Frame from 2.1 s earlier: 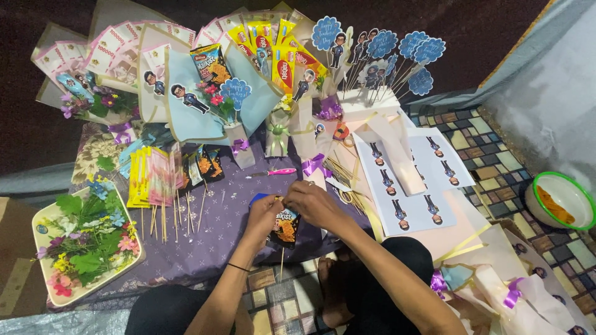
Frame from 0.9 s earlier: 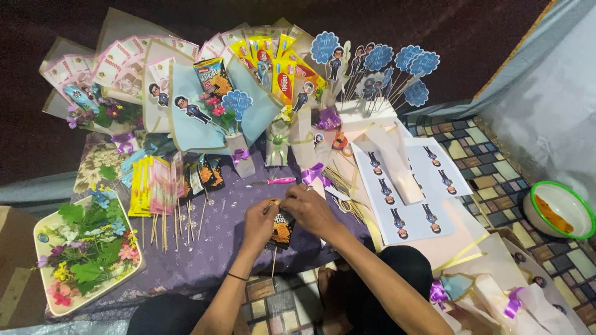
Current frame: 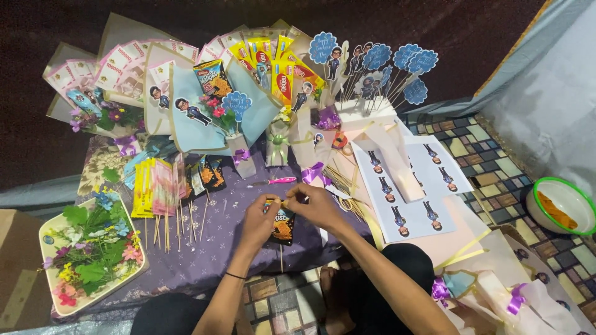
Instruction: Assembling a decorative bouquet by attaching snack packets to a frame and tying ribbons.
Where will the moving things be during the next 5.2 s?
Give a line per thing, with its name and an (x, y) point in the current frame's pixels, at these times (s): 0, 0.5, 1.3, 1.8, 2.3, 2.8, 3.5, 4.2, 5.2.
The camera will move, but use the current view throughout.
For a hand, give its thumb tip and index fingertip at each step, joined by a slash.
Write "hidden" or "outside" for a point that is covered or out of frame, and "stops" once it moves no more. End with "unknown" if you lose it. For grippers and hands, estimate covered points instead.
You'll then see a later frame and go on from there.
black Malkist snack packet on a skewer: (282, 225) (286, 221) (286, 219) (283, 217) (275, 199) (262, 214) (259, 217) (260, 220) (251, 214)
left hand: (278, 203)/(280, 201) (283, 204)/(285, 196) (287, 206)/(287, 199) (285, 204)/(282, 195) (274, 205)/(273, 197) (265, 206)/(266, 202) (264, 205)/(263, 206) (264, 206)/(266, 207) (250, 200)/(250, 201)
right hand: (288, 204)/(289, 200) (289, 203)/(291, 204) (290, 202)/(291, 201) (287, 198)/(288, 196) (285, 182)/(283, 183) (269, 195)/(266, 194) (265, 197)/(263, 196) (268, 199)/(267, 202) (281, 197)/(279, 200)

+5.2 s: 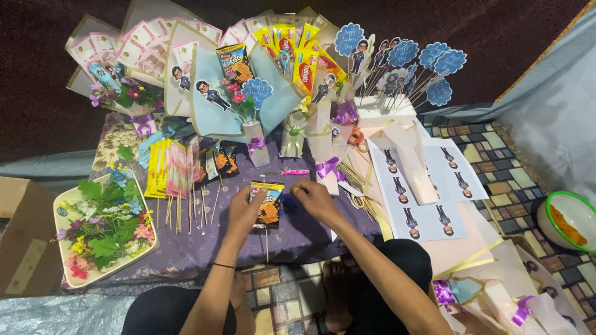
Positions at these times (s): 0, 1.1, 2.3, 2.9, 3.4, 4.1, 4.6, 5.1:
black Malkist snack packet on a skewer: (266, 205) (269, 211) (277, 213) (277, 213) (278, 215) (278, 216) (279, 215) (284, 222)
left hand: (266, 191)/(265, 192) (263, 193)/(263, 194) (275, 197)/(273, 196) (276, 197)/(275, 197) (278, 198)/(276, 198) (278, 200)/(277, 199) (279, 201)/(278, 197) (294, 215)/(289, 203)
right hand: (296, 190)/(293, 193) (301, 211)/(296, 212) (294, 221)/(298, 217) (299, 218)/(300, 206) (302, 217)/(296, 210) (303, 213)/(297, 209) (306, 209)/(302, 200) (298, 204)/(293, 178)

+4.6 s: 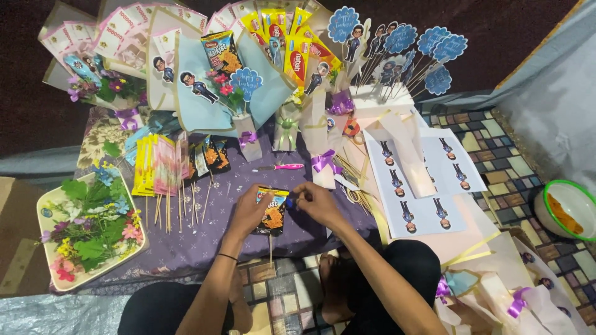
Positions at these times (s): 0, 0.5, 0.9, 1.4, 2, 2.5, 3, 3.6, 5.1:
black Malkist snack packet on a skewer: (272, 210) (277, 218) (277, 220) (279, 223) (279, 231) (275, 235) (272, 238) (282, 233) (276, 204)
blue tape dispenser: (292, 201) (285, 201) (280, 201) (272, 200) stops
left hand: (271, 196)/(270, 192) (287, 211)/(282, 198) (290, 214)/(284, 206) (284, 211)/(286, 207) (286, 216)/(288, 214) (282, 217)/(277, 197) (281, 218)/(282, 196) (286, 216)/(286, 207) (270, 193)/(268, 190)
right hand: (300, 204)/(296, 194) (291, 199)/(285, 172) (292, 202)/(285, 173) (293, 205)/(284, 178) (294, 208)/(280, 195) (288, 213)/(277, 206) (279, 214)/(278, 213) (287, 210)/(298, 201) (284, 218)/(283, 211)

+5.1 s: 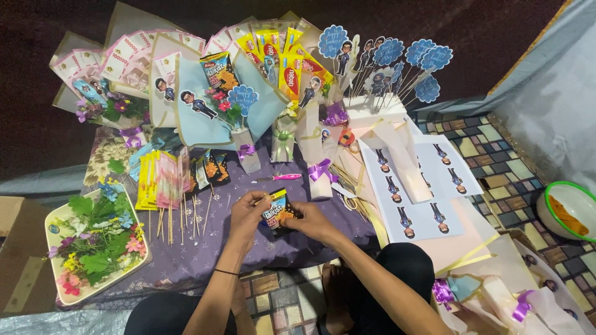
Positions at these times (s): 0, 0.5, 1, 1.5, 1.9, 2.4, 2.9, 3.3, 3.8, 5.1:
black Malkist snack packet on a skewer: (277, 209) (275, 209) (272, 197) (254, 179) (254, 178) (252, 174) (269, 182) (299, 158) (322, 153) (355, 141)
blue tape dispenser: (270, 205) (270, 205) (270, 205) (270, 205) (270, 205) (270, 205) (270, 205) (270, 205) (283, 209) (370, 207)
left hand: (270, 199)/(269, 196) (271, 198)/(270, 197) (265, 184)/(265, 183) (238, 159)/(241, 157) (239, 159)/(241, 161) (246, 161)/(247, 166) (275, 172)/(269, 175) (288, 195)/(279, 190) (282, 226)/(281, 201) (367, 213)/(364, 203)
right hand: (285, 223)/(283, 216) (278, 218)/(281, 212) (278, 207)/(279, 203) (276, 201)/(272, 206) (274, 201)/(270, 207) (271, 198)/(268, 204) (270, 192)/(271, 174) (301, 157)/(303, 154) (322, 147)/(324, 145) (363, 133)/(361, 131)

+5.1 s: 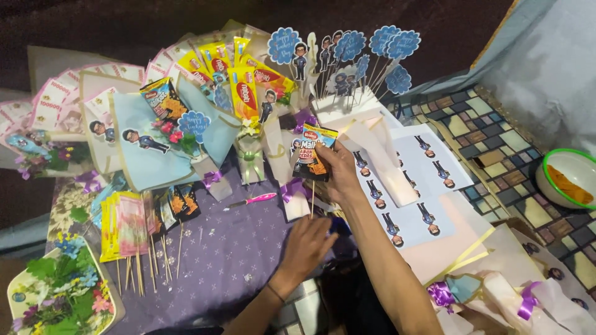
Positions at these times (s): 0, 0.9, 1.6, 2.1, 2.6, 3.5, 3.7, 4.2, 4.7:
black Malkist snack packet on a skewer: (314, 154) (345, 144) (279, 161) (276, 173) (267, 181) (256, 193) (252, 198) (256, 202) (263, 193)
blue tape dispenser: (339, 226) (325, 233) stops
white bouquet wrapper with purple bow and cartoon figure: (290, 170) (290, 177) (244, 231) (262, 229) (261, 229) (260, 233) (256, 232) (255, 234) (254, 227)
left hand: (336, 232)/(331, 222) (292, 212)/(283, 201) (273, 272)/(275, 261) (279, 280)/(283, 275) (272, 284)/(287, 271) (269, 290)/(281, 265) (269, 288)/(279, 266) (271, 285)/(286, 269) (270, 282)/(285, 271)
right hand: (320, 145)/(320, 140) (354, 130)/(354, 131) (285, 153)/(289, 137) (277, 165)/(281, 151) (270, 177)/(272, 153) (258, 184)/(256, 168) (254, 188)/(251, 175) (257, 188)/(254, 179) (269, 175)/(267, 171)

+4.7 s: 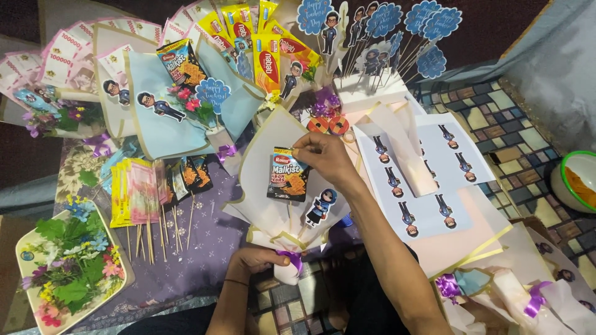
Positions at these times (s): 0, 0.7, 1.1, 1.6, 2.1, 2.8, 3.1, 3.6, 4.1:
black Malkist snack packet on a skewer: (289, 175) (290, 178) (292, 178) (293, 177) (293, 176) (290, 173) (287, 162) (279, 159) (277, 162)
white bouquet wrapper with purple bow and cartoon figure: (282, 210) (283, 210) (283, 210) (283, 209) (284, 208) (281, 206) (279, 195) stops
left hand: (286, 264)/(300, 253) (285, 263)/(301, 248) (285, 261)/(301, 249) (286, 262)/(300, 246) (293, 256)/(300, 243) (294, 247)/(298, 248) (294, 246)/(296, 232) (289, 241)/(291, 221) (287, 242)/(289, 218)
right hand: (296, 156)/(294, 151) (299, 158)/(298, 154) (300, 158)/(300, 154) (301, 157)/(301, 152) (301, 155)/(299, 149) (297, 152)/(295, 146) (294, 141)/(293, 135) (283, 141)/(281, 133) (277, 139)/(277, 131)

